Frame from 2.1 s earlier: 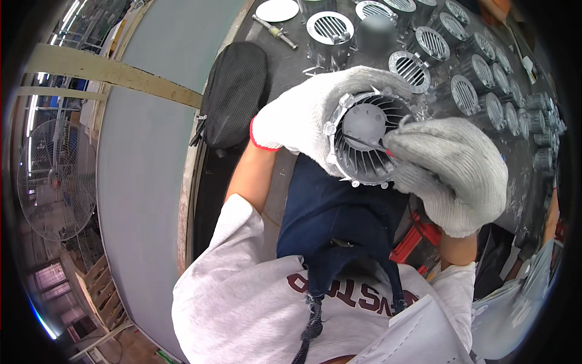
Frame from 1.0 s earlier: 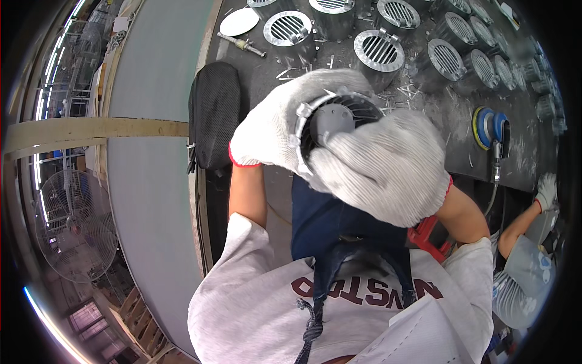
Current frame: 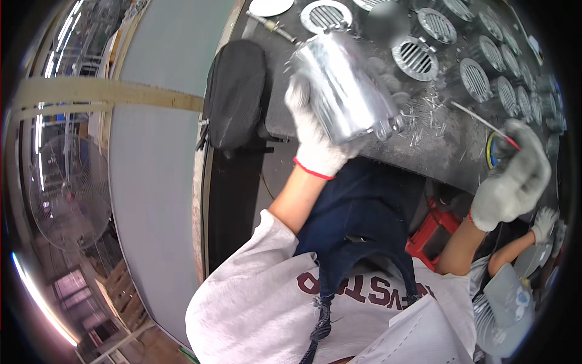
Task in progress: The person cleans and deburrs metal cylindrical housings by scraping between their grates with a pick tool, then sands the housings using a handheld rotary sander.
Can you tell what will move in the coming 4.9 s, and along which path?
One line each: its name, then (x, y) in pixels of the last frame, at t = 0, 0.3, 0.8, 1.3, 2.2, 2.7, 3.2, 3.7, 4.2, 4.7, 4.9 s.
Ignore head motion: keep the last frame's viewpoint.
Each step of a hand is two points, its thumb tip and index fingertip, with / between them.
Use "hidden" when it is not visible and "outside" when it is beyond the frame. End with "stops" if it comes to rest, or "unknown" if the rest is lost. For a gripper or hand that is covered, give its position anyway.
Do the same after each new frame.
metal cylindrical housing with grate: (346, 87) (355, 87) (348, 82) (344, 82) (337, 71) (347, 74) (349, 80) (345, 84) (355, 85) (361, 85) (362, 86)
red-handled pick tool: (496, 130) (490, 130) (479, 131) (473, 129) (459, 126) (448, 134) (389, 111) (410, 126) (427, 139) (443, 112) (426, 108)
left hand: (285, 78)/(357, 51) (303, 87)/(356, 63) (301, 76)/(351, 53) (287, 79)/(370, 53) (287, 65)/(333, 44) (285, 72)/(347, 54) (296, 68)/(354, 60) (298, 75)/(335, 62) (313, 65)/(362, 62) (311, 62)/(359, 59) (312, 61)/(363, 61)
right hand: (527, 149)/(523, 127) (440, 135)/(444, 125) (513, 131)/(502, 116) (526, 139)/(501, 112) (478, 111)/(457, 97) (500, 132)/(500, 97) (414, 98)/(410, 82) (367, 166)/(357, 156) (432, 164)/(452, 142) (479, 113)/(499, 96) (449, 109)/(466, 83)

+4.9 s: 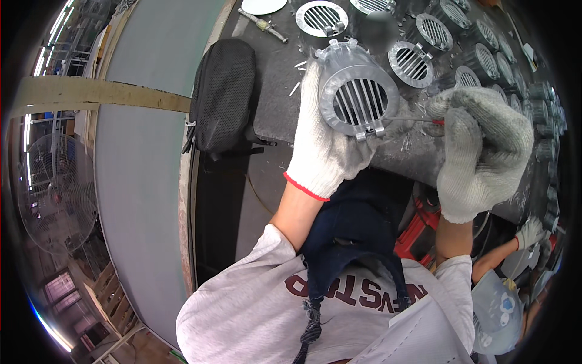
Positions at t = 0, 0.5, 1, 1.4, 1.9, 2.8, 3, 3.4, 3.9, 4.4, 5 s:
metal cylindrical housing with grate: (356, 91) (355, 92) (352, 92) (356, 91) (354, 95) (349, 98) (357, 98) (382, 115) (389, 135) (368, 104) (554, 116)
red-handled pick tool: (426, 120) (467, 122) (490, 124) (489, 127) hidden hidden hidden hidden hidden hidden hidden
left hand: (306, 64)/(358, 65) (301, 66)/(352, 69) (308, 68)/(364, 69) (305, 68)/(360, 65) (313, 72)/(363, 77) (303, 72)/(353, 69) (308, 69)/(365, 68) (389, 140)/(366, 66) (377, 153)/(372, 76) (388, 155)/(381, 110) (382, 160)/(379, 107)
right hand: (447, 122)/(467, 98) (391, 162)/(400, 127) (509, 155)/(538, 149) (520, 168)/(537, 154) (410, 130)/(422, 105) (400, 136)/(405, 106) (529, 188)/(505, 136) (440, 107)/(429, 104) (422, 116)/(416, 107) (436, 111)/(426, 103) (559, 158)/(543, 130)

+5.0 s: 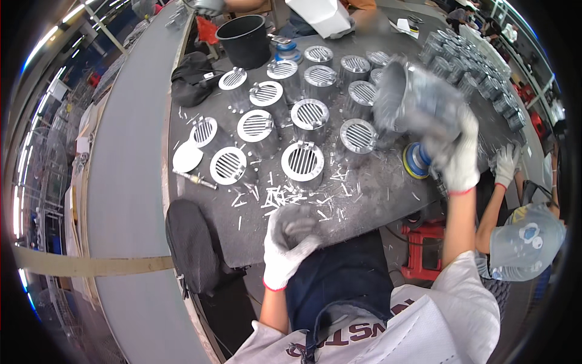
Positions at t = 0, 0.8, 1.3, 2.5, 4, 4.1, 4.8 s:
metal cylindrical housing with grate: (418, 102) (430, 72) (424, 73) (424, 73) hidden hidden hidden
metal cylindrical housing with grate: hidden hidden hidden (280, 205) (271, 225) (264, 224) (272, 223)
left hand: (321, 243)/(299, 208) (319, 237)/(309, 222) (315, 244)/(304, 230) (225, 217)/(263, 174) (297, 224)/(285, 206) (278, 238)/(284, 205) (253, 237)/(263, 205)
right hand: (465, 104)/(439, 99) (427, 57)/(439, 54) (438, 64)/(460, 71) (376, 177)/(365, 178) (276, 240)/(252, 229) (279, 254)/(247, 251) (303, 232)/(290, 212)

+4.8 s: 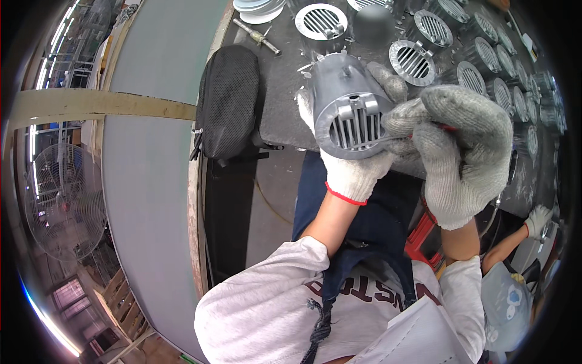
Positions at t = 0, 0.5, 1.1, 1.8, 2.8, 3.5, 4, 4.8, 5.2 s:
metal cylindrical housing with grate: (350, 106) (347, 108) (343, 105) (347, 101) (339, 106) (339, 102) (342, 110) (342, 94) (354, 97)
red-handled pick tool: (444, 127) (429, 135) (417, 141) hidden hidden hidden (410, 156) (421, 142) (428, 132)
left hand: (315, 113)/(351, 81) (302, 112)/(342, 87) (324, 107)/(348, 80) (294, 108)/(328, 83) (319, 106)/(345, 81) (283, 97)/(333, 63) (301, 104)/(356, 63) (285, 96)/(345, 70) (296, 93)/(364, 80)
right hand: (421, 131)/(434, 93) (358, 183)/(329, 172) (454, 160)/(471, 135) (365, 168)/(342, 148) (430, 134)/(432, 120) (474, 149)/(467, 117) (422, 125)/(406, 118) (448, 126)/(455, 106) (463, 123)/(474, 98)

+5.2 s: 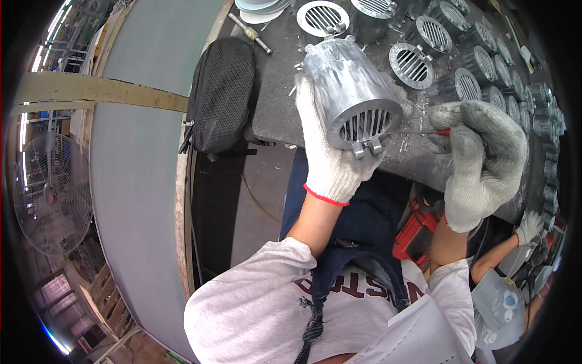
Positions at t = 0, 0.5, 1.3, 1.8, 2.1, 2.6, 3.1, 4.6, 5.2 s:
metal cylindrical housing with grate: (352, 95) (361, 102) (358, 99) (364, 106) hidden hidden hidden (369, 144) (349, 91)
red-handled pick tool: (427, 133) (460, 144) (431, 176) (493, 152) (476, 173) (399, 140) hidden (416, 201) (506, 161)
left hand: (293, 88)/(362, 78) (311, 85)/(369, 75) (300, 94)/(355, 77) (394, 138)/(352, 56) unknown
right hand: (463, 126)/(475, 102) (500, 156)/(513, 139) (428, 184)/(433, 144) (506, 175)/(527, 155) (499, 218)/(517, 184) (405, 158)/(418, 131) (385, 162)/(382, 136) (429, 231)/(456, 211) (532, 161)/(519, 139)

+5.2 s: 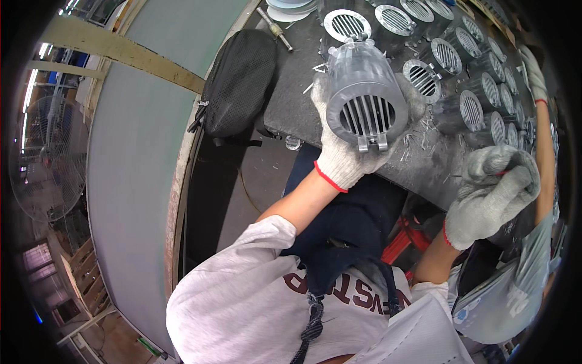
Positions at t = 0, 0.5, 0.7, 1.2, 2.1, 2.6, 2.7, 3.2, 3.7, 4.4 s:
metal cylindrical housing with grate: (364, 96) (375, 93) (382, 96) (403, 90) (412, 91) (416, 97) (423, 105) (460, 168) (465, 144) (465, 144)
red-handled pick tool: (500, 173) hidden hidden hidden hidden hidden hidden hidden hidden (342, 99)
left hand: (324, 82)/(382, 76) (326, 72)/(380, 65) (347, 69)/(378, 67) (372, 52)/(420, 48) (380, 56)/(422, 60) (402, 114)/(397, 83) (408, 118)/(399, 87) (389, 200)/(393, 189) (402, 186)/(407, 159) (343, 118)/(352, 110)
right hand: (524, 175)/(513, 155) (487, 140)/(481, 125) (428, 141)/(463, 99) (461, 131)/(441, 82) (439, 129)/(452, 101) (416, 147)/(461, 98) (421, 147)/(466, 107) (459, 180)/(486, 156) (500, 139)/(483, 134) (351, 83)/(342, 78)

